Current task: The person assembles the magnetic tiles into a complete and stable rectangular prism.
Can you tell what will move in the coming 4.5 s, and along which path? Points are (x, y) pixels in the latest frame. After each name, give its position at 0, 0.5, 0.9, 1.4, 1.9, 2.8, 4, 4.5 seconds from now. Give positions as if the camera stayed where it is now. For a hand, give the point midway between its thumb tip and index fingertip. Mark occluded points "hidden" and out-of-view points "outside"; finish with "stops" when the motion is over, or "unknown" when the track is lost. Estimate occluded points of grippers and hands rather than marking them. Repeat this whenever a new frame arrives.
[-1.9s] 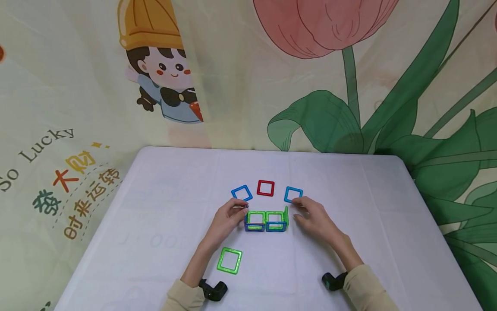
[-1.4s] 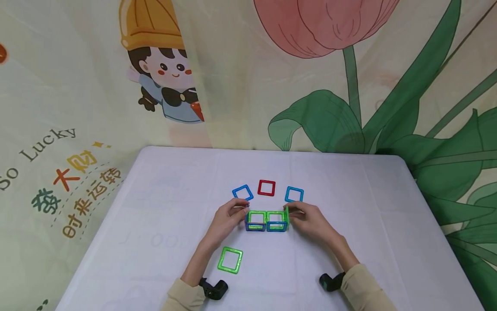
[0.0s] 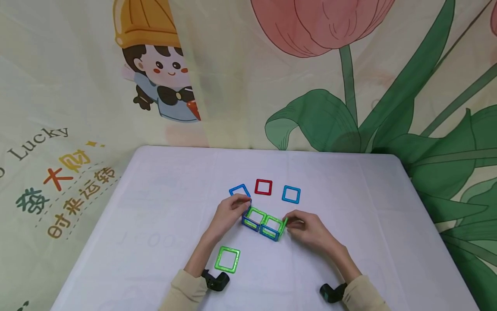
magnetic tile box structure: (263, 223) (263, 224) (260, 224) (256, 226) (254, 225) stops
right hand: (272, 223) (270, 228) (267, 233) (261, 238) (255, 243) (253, 237) (277, 199) (277, 195)

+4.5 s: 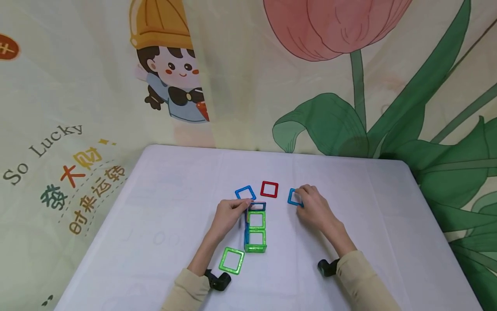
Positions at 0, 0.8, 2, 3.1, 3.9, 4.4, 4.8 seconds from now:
blue square magnetic tile: (296, 197) (295, 197) (296, 202) (287, 210) (279, 214) (274, 216) (271, 216)
right hand: (283, 198) (281, 196) (279, 200) (271, 209) (264, 211) (260, 213) (257, 213)

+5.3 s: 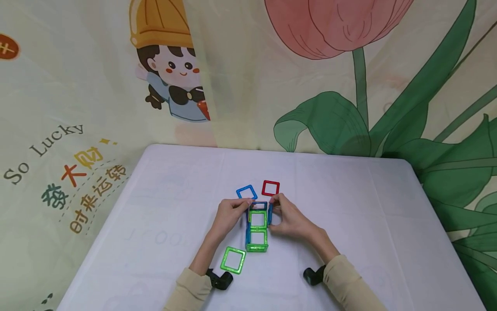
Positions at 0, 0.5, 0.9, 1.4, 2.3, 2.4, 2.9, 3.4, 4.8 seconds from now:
red square magnetic tile: (270, 188) (270, 188) (270, 188) (270, 188) (270, 189) (270, 189) (272, 194) (277, 197) (277, 218)
right hand: (255, 213) (254, 212) (257, 205) (257, 194) (255, 189) (255, 189) (259, 192) (263, 195) (263, 217)

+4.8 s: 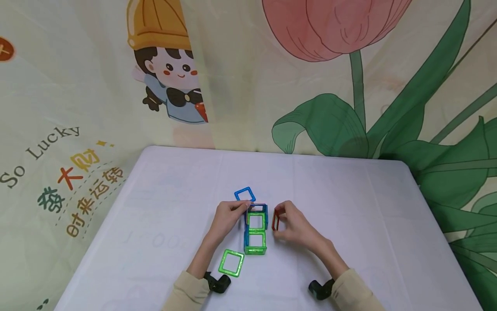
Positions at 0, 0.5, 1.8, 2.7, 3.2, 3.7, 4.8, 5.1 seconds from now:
magnetic tile box structure: (256, 229) (255, 229) (251, 237) (251, 238) (258, 236) (265, 235) (267, 232) (270, 233)
blue square magnetic tile: (266, 216) (266, 216) (266, 216) (262, 222) (260, 217) (257, 219) stops
red square magnetic tile: (276, 220) (275, 230) (263, 245) (263, 246) (273, 234) (277, 226) (278, 222) (278, 221)
left hand: (238, 201) (238, 201) (236, 207) (235, 207) (233, 213) (234, 217) (230, 203) (230, 198)
right hand: (261, 219) (261, 229) (251, 243) (249, 244) (266, 237) (273, 228) stops

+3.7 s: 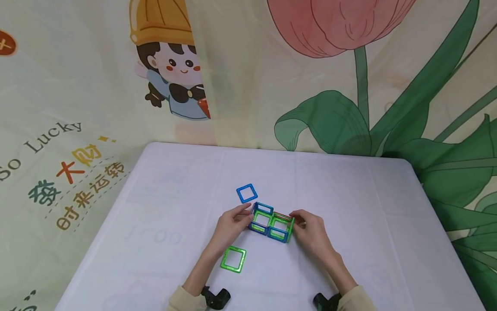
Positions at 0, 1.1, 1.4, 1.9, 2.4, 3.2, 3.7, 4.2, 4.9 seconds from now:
blue square magnetic tile: (247, 194) (247, 194) (248, 193) (248, 193) (246, 194) (256, 195) (271, 206) (280, 212) (285, 217)
left hand: (240, 208) (234, 195) (235, 191) (237, 191) (235, 193) (247, 194) (262, 206) (271, 212) (276, 216)

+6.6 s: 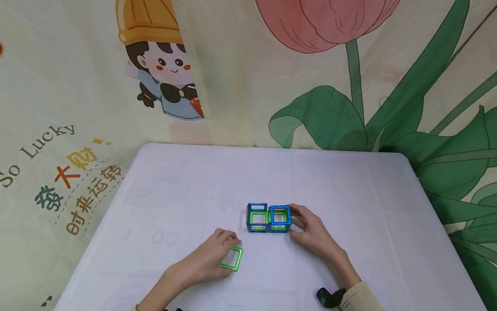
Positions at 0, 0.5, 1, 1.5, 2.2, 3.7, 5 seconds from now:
green square magnetic tile: (231, 258) (231, 258) (233, 253) (241, 239) (251, 218) (257, 214) (258, 211)
left hand: (225, 253) (219, 255) (223, 250) (231, 238) (243, 219) (247, 214) (240, 210)

